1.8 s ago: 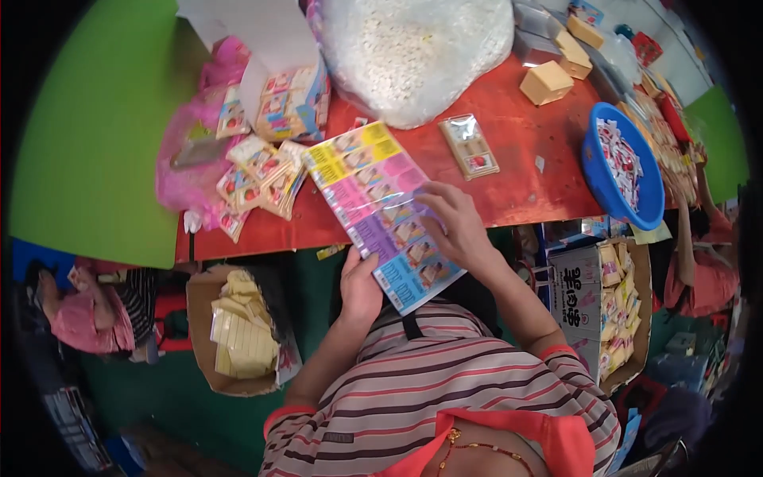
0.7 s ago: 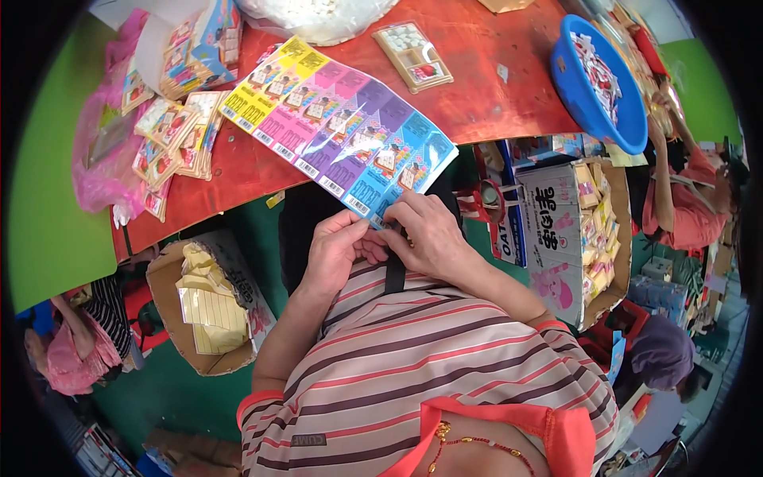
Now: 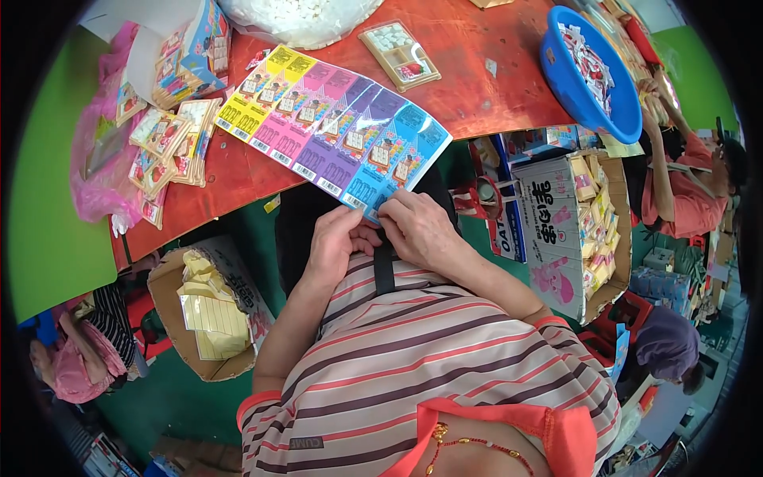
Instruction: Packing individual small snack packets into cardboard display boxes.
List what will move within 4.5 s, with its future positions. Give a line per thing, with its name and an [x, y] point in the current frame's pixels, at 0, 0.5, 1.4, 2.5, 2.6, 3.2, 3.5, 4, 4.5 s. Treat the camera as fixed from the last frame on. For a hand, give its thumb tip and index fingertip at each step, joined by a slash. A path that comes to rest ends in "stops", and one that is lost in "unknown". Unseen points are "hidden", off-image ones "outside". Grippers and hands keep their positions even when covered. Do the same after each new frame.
multicolored label sheet: [334, 131] [332, 129] [333, 129] [332, 127] [330, 125] [329, 128] [324, 123] [325, 117] [323, 116]
left hand: [357, 210]/[374, 214] [360, 200]/[373, 200] [369, 203]/[383, 205] [362, 205]/[379, 204] [360, 205]/[375, 201] [343, 203]/[351, 190] [338, 200]/[347, 192] [324, 194]/[334, 191] [323, 191]/[335, 186]
right hand: [386, 221]/[387, 215] [391, 221]/[390, 205] [390, 209]/[396, 206] [386, 210]/[390, 207] [386, 208]/[390, 204] [416, 172]/[418, 147] [418, 156]/[421, 130] [350, 186]/[343, 175] [340, 186]/[337, 182]

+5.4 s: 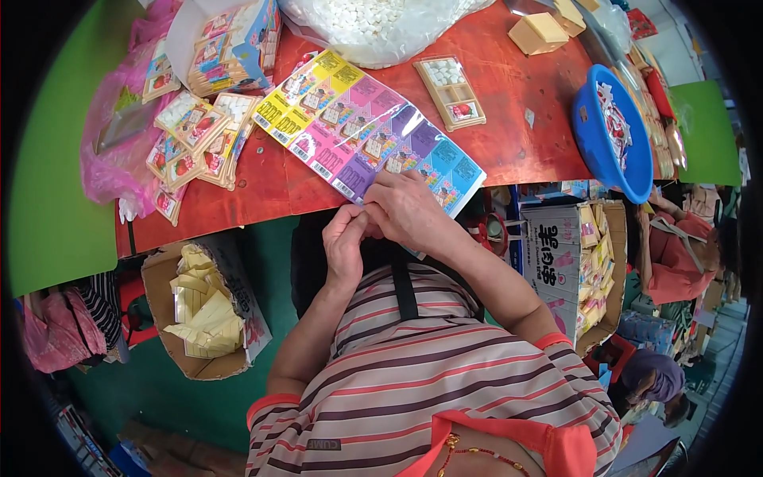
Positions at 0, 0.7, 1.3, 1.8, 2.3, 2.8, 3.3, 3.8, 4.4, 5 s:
multicolored label sheet: [367, 137] [367, 138] [367, 140] [367, 141] [365, 140] [371, 153] [378, 160] [392, 171] [375, 173] [371, 160]
purple label strip: [403, 156] [406, 154] [408, 151] [409, 152] [405, 159] [413, 176] [418, 175] [432, 184] [414, 176] [424, 179]
left hand: [363, 215]/[373, 214] [361, 214]/[373, 210] [362, 211]/[375, 205] [360, 209]/[375, 207] [347, 204]/[369, 208] [359, 212]/[378, 213] [366, 222]/[380, 223] [383, 230]/[399, 230] [390, 235]/[401, 225] [384, 233]/[394, 224]
right hand: [372, 209]/[376, 207] [367, 202]/[376, 200] [366, 200]/[374, 196] [371, 197]/[376, 195] [387, 221]/[386, 217] [399, 237]/[400, 231] [400, 233]/[401, 222] [408, 248]/[416, 232] [411, 243]/[414, 232] [436, 216]/[427, 220]

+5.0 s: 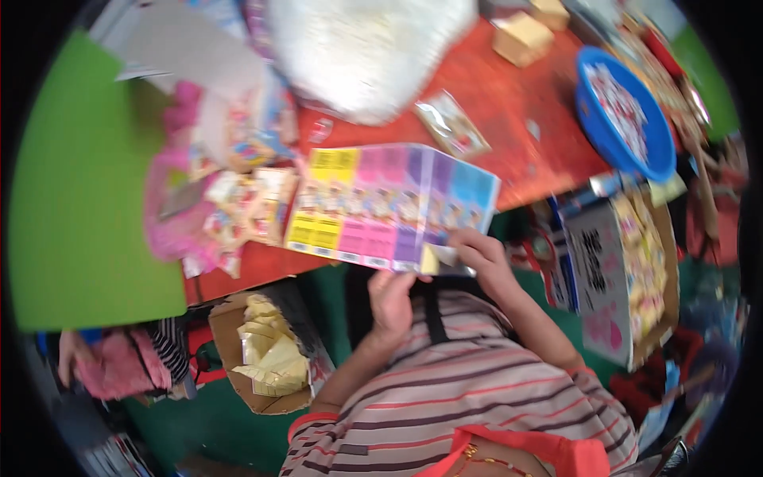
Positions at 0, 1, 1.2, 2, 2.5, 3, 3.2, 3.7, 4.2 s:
multicolored label sheet: [391, 209] [329, 65] outside [337, 26] stops
purple label strip: [440, 217] [606, 145] [567, 158] [438, 193] [396, 213] [436, 256] [448, 227] [462, 229] [497, 165]
beige candy tray packet: [452, 125] [452, 125] [452, 125] [452, 125] [430, 152] [435, 135] [435, 135] [435, 135] [432, 118]
left hand: [410, 271]/[418, 261] [301, 135]/[291, 94] [281, 40]/[275, 22] [420, 193]/[421, 166] [370, 202]/[375, 178] [424, 225]/[435, 209] [440, 244]/[454, 234] [450, 242]/[459, 234] [450, 192]/[430, 157]
right hand: [456, 248]/[450, 253] [613, 202]/[605, 178] [597, 193]/[586, 176] [456, 170]/[445, 164] [426, 152]/[438, 117] [416, 213]/[407, 195] [472, 187]/[469, 169] [489, 219]/[487, 206] [526, 161]/[528, 157]

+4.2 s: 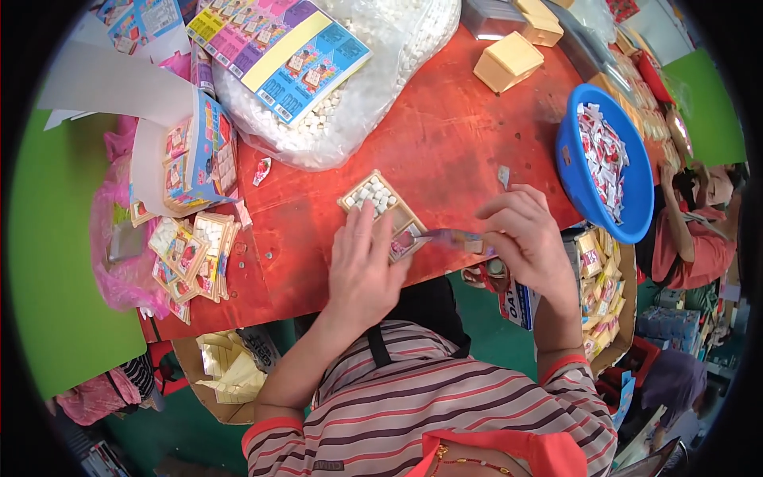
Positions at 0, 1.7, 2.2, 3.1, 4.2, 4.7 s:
purple label strip: [457, 241] [365, 224] [368, 227] [374, 225] [381, 229] [391, 238]
beige candy tray packet: [383, 215] [374, 229] [375, 230] [376, 226] [372, 233] [373, 244]
left hand: [401, 255]/[381, 214] [399, 275]/[391, 246] [399, 273]/[391, 245] [395, 267]/[392, 245] [399, 266]/[396, 248] [376, 256]/[356, 224]
right hand: [491, 239]/[494, 235] [381, 208]/[384, 208] [385, 211]/[391, 208] [404, 183]/[401, 170] [383, 191]/[382, 188] [397, 193]/[392, 186]

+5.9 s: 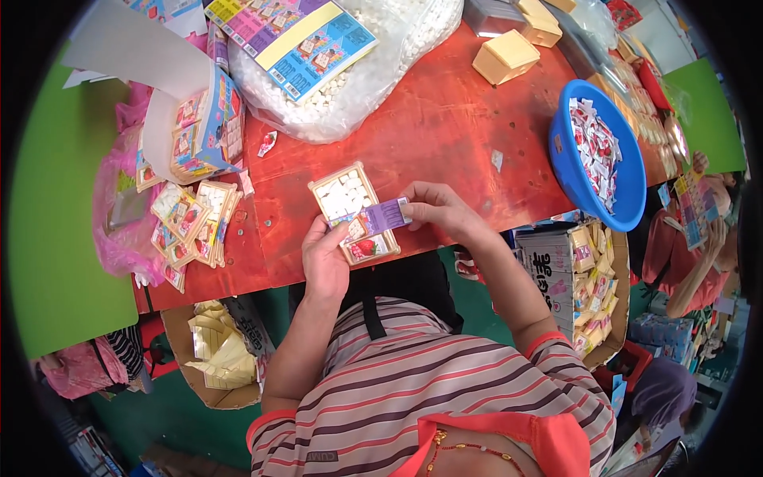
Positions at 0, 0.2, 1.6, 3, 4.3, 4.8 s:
purple label strip: [367, 222] [383, 241] [373, 284] [289, 216] [229, 216] [197, 213]
beige candy tray packet: [354, 215] [354, 229] [346, 283] [282, 210] [225, 213] [196, 211]
bunch of labeled candy packets: [180, 211] [180, 211] [180, 211] [179, 206] [192, 210] [188, 226]
left hand: [342, 222]/[344, 205] [339, 246]/[346, 215] [361, 278]/[358, 278] [189, 225]/[165, 217] [196, 233]/[178, 215] [191, 247]/[173, 229]
right hand: [404, 207]/[400, 210] [401, 224]/[403, 226] [378, 281]/[379, 269] [301, 213]/[294, 210] [230, 221]/[222, 200] [197, 219]/[189, 202]

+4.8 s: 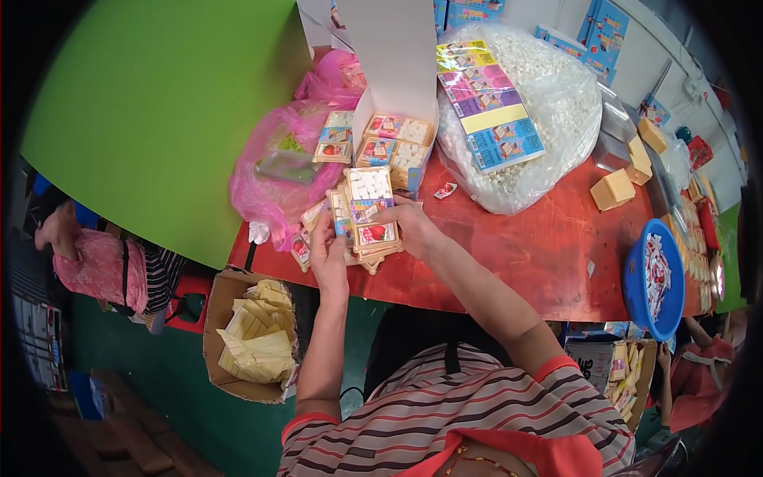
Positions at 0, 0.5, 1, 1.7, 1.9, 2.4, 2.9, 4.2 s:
purple label strip: [372, 211] [433, 267] [429, 243] [437, 273] [443, 271] [457, 265] [471, 259] [460, 271]
beige candy tray packet: [372, 209] [436, 253] [429, 241] [440, 261] [449, 282] [448, 285] [473, 255] [468, 264]
bunch of labeled candy packets: [347, 217] [418, 245] [412, 233] [434, 239] [446, 260] [449, 263] [458, 242] [471, 252]
purple-labeled candy packets: [345, 212] [345, 212] [345, 212] [345, 212] [345, 212] [345, 212] [351, 206] [442, 248]
left hand: [342, 235]/[330, 211] [405, 272]/[397, 243] [371, 245]/[355, 218] [412, 267]/[391, 232] [421, 280]/[413, 246] [420, 275]/[416, 238] [368, 233]/[351, 205] [445, 282]/[429, 242]
right hand: [375, 216]/[364, 198] [428, 281]/[422, 244] [424, 253]/[412, 227] [429, 281]/[456, 222] [436, 293]/[465, 231] [433, 294]/[443, 254] [459, 274]/[457, 239] [450, 276]/[455, 239]

